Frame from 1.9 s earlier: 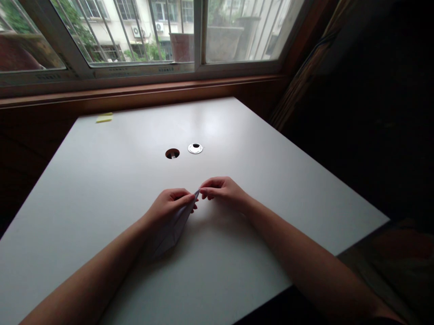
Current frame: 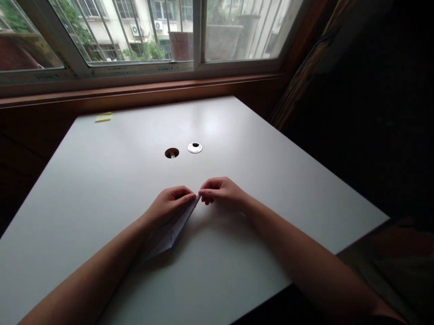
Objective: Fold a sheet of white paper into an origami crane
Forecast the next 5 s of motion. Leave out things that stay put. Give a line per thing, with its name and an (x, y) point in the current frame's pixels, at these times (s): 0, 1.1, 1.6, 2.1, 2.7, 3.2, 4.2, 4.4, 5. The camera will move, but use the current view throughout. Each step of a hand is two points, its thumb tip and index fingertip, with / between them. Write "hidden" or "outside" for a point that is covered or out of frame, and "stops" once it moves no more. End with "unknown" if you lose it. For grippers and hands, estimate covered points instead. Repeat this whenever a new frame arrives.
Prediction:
folded white origami paper: (172, 228) (191, 188) (192, 189) (193, 192) (190, 189) (192, 191) (194, 196) (193, 191) (192, 190)
left hand: (195, 195)/(195, 201) (188, 195)/(191, 186) (187, 194)/(189, 192) (189, 199)/(193, 196) (184, 193)/(186, 192) (186, 195)/(189, 193) (189, 199)/(195, 195) (186, 196)/(191, 193) (184, 193)/(187, 190)
right hand: (201, 193)/(200, 196) (207, 186)/(205, 183) (203, 191)/(202, 191) (198, 197)/(198, 198) (215, 187)/(213, 190) (207, 190)/(203, 187) (201, 194)/(197, 196) (205, 191)/(201, 193) (212, 187)/(208, 188)

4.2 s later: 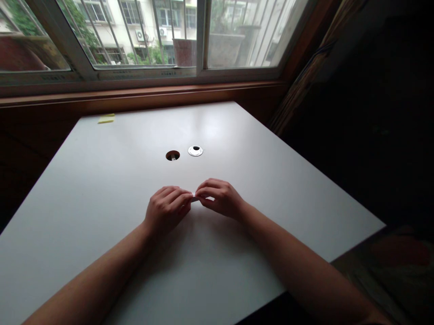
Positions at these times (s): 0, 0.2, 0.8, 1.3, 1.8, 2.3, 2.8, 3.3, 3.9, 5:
folded white origami paper: (193, 199) (193, 194) (192, 193) (190, 190) (188, 191) (189, 193) (191, 191) (193, 193) (190, 187) (190, 172)
left hand: (188, 202)/(194, 198) (186, 198)/(191, 196) (184, 196)/(187, 193) (180, 192)/(184, 188) (184, 192)/(185, 181) (184, 194)/(184, 191) (186, 195)/(188, 194) (187, 198)/(192, 196) (182, 192)/(185, 190) (172, 180)/(172, 174)
right hand: (201, 197)/(197, 199) (205, 194)/(201, 196) (211, 191)/(207, 192) (213, 187)/(209, 186) (207, 192)/(206, 191) (206, 191)/(203, 189) (206, 191)/(205, 192) (201, 197)/(196, 198) (212, 186)/(208, 187) (212, 179)/(212, 180)

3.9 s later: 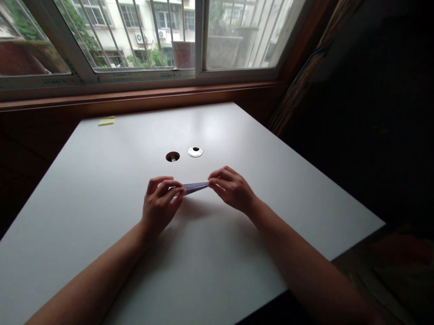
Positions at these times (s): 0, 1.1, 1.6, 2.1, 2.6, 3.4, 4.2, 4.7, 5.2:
folded white origami paper: (191, 188) (190, 173) (178, 182) (186, 182) stops
left hand: (182, 192)/(185, 191) (172, 181)/(172, 175) (184, 188)/(181, 193) (186, 191)/(184, 186) (188, 192)/(178, 175) (183, 188)/(170, 168) stops
right hand: (212, 186)/(208, 187) (212, 179)/(212, 180) (198, 201)/(198, 195) (194, 203)/(197, 198) (194, 206)/(197, 200) (195, 213)/(197, 205) stops

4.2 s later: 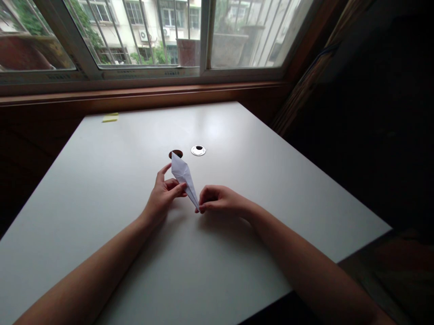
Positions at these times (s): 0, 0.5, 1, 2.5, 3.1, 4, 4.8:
folded white origami paper: (185, 181) (185, 181) (187, 180) (201, 177) (205, 175) (221, 166) (222, 166)
left hand: (186, 185)/(173, 165) (185, 184)/(173, 165) (185, 184)/(173, 166) (194, 194)/(188, 183) (195, 195)/(191, 194) (197, 200)/(196, 200) (195, 199)/(197, 196)
right hand: (202, 210)/(202, 205) (202, 210)/(201, 205) (200, 210)/(200, 205) (197, 201)/(196, 190) (199, 201)/(197, 196) (207, 182)/(206, 181) (207, 183)/(207, 182)

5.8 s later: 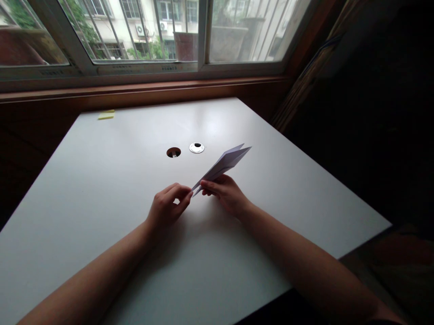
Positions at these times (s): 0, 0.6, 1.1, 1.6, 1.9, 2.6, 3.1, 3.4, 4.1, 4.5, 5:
folded white origami paper: (221, 166) (221, 166) (221, 167) (221, 166) (218, 166) (191, 186) (193, 188) (194, 189) (194, 194) stops
left hand: (191, 196)/(191, 196) (192, 197)/(192, 196) (191, 197)/(192, 196) (191, 197)/(192, 197) (191, 196)/(193, 198) (189, 191)/(186, 193) (191, 191)/(184, 169) (189, 189)/(186, 176) (189, 193)/(190, 188) (188, 195)/(189, 191) (189, 198)/(189, 193)
right hand: (203, 184)/(202, 185) (202, 184)/(202, 186) (201, 184)/(201, 185) (202, 184)/(202, 185) (199, 189)/(200, 187) (194, 210)/(194, 210) (199, 191)/(201, 174) (201, 188)/(200, 176) (203, 190)/(200, 186) (205, 193)/(202, 190) (204, 196)/(198, 189)

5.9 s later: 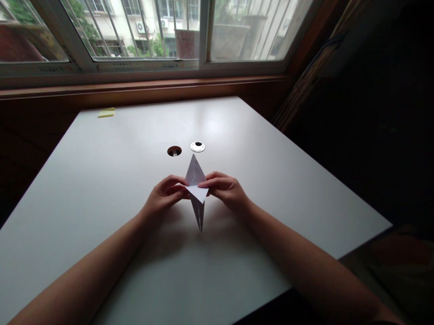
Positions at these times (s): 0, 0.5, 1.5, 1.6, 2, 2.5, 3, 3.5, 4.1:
left hand: (187, 193)/(187, 185) (185, 190)/(182, 188) (184, 184)/(186, 178) (186, 185)/(185, 179) (191, 190)/(189, 186) (188, 188)/(188, 183) (189, 187)/(190, 178) (190, 188)/(189, 174) (192, 189)/(191, 177)
right hand: (206, 190)/(201, 187) (205, 191)/(200, 183) (207, 186)/(202, 182) (207, 186)/(202, 181) (203, 191)/(195, 186) stops

